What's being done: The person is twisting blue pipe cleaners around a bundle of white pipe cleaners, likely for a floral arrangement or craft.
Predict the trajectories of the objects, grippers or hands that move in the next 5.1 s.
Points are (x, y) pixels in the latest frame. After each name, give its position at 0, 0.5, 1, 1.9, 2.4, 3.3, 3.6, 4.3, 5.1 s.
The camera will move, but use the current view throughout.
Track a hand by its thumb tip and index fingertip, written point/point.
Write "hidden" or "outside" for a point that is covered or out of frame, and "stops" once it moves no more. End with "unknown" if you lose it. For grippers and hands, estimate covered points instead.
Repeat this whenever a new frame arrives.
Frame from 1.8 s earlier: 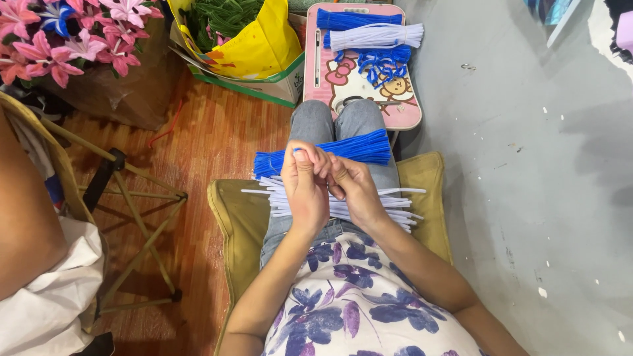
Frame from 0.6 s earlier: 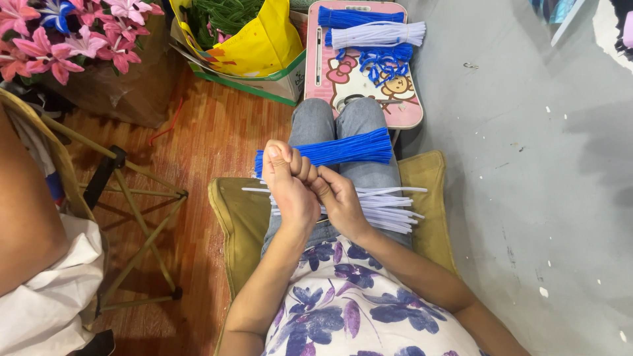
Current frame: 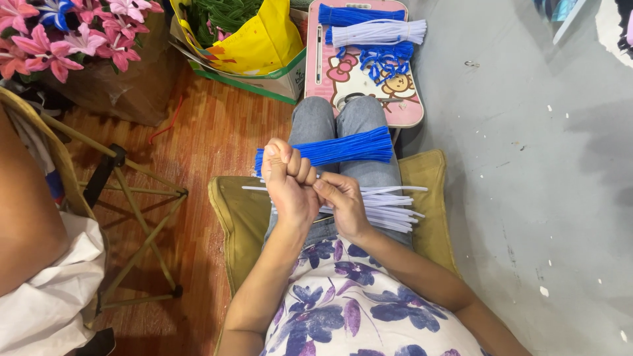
folded blue and white pipe cleaner piece: (318, 176) (308, 162) (338, 147) (338, 145) (339, 145) (327, 142) (324, 142) (308, 142) (297, 148)
left hand: (268, 143)/(284, 161) (270, 144)/(294, 150) (330, 138)/(345, 142) (328, 138)/(336, 134) (331, 139)/(337, 138) (336, 142)/(343, 136) (335, 142)/(339, 137) (314, 137)/(321, 135) (301, 144)/(310, 143)
right hand: (316, 180)/(325, 202) (309, 174)/(315, 158) (341, 152)/(342, 144) (341, 148)/(343, 141) (343, 148)/(345, 143) (337, 152)/(339, 144) (340, 153)/(340, 146) (341, 149)/(340, 141) (352, 156)/(353, 153)

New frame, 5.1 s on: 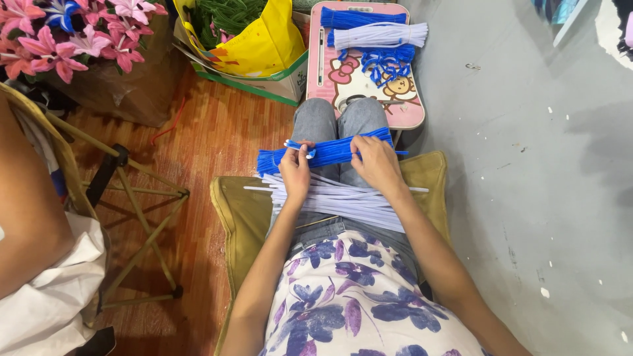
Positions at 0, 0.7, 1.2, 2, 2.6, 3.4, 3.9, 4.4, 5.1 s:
folded blue and white pipe cleaner piece: (300, 147) (303, 147) (329, 161) (339, 151) (345, 144) (312, 137) (254, 128) (227, 132) (222, 134)
single blue pipe cleaner: (381, 152) (381, 154) (376, 179) (375, 152) (372, 154) (348, 150) (289, 129) (268, 135) (269, 137)
left hand: (303, 143)/(312, 143) (305, 144)/(314, 144) (328, 156)/(330, 153) (350, 154)/(353, 140) (353, 153)/(357, 141) (322, 132)/(331, 143) (235, 120)/(258, 124) (206, 125)/(230, 125) (211, 128)/(234, 127)
right hand: (353, 156)/(355, 153) (371, 155)/(371, 160) (367, 185)/(366, 185) (346, 171)/(353, 164) (349, 160)/(358, 161) (354, 149)/(354, 150) (345, 152)/(339, 152) (312, 175)/(313, 174) (309, 178)/(309, 179)

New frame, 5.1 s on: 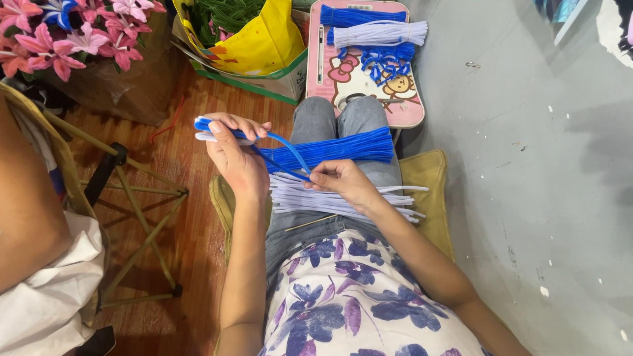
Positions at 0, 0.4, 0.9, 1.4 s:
right hand: (309, 176)/(309, 177) (313, 170)/(312, 175) (316, 170)/(314, 171) (315, 172)/(326, 180)

